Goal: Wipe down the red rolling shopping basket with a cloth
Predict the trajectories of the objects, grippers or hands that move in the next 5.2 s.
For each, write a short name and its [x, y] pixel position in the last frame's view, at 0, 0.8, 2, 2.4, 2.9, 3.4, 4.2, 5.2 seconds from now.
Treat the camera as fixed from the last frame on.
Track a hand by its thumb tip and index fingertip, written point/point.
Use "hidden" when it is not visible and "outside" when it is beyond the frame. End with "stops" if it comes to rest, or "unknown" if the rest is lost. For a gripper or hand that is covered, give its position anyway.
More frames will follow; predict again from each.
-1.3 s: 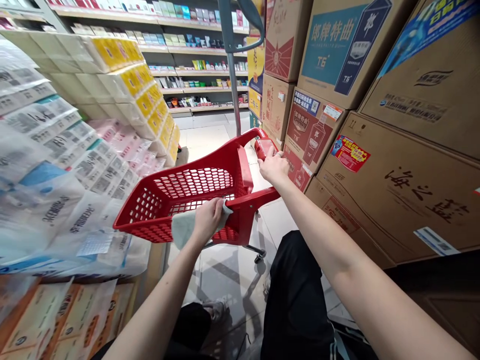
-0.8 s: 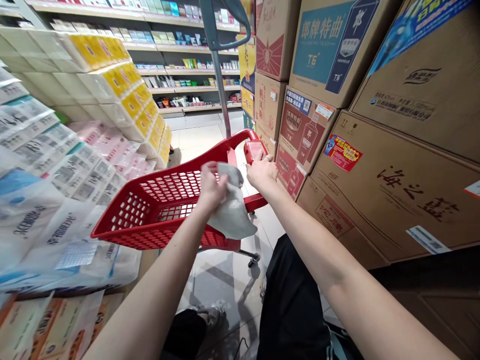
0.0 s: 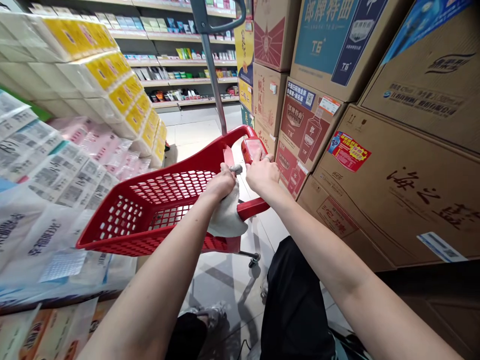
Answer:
pale gray-green cloth: [227, 210] [224, 175] [182, 184] [211, 236] [228, 226] [177, 239] [205, 229] [168, 239]
left hand: [234, 172]/[228, 172] [228, 153]/[229, 153] [169, 180]/[176, 173] [201, 228]/[213, 236] [230, 218]/[228, 202] [175, 231]/[171, 226] [199, 221]/[202, 214] [168, 232]/[168, 226]

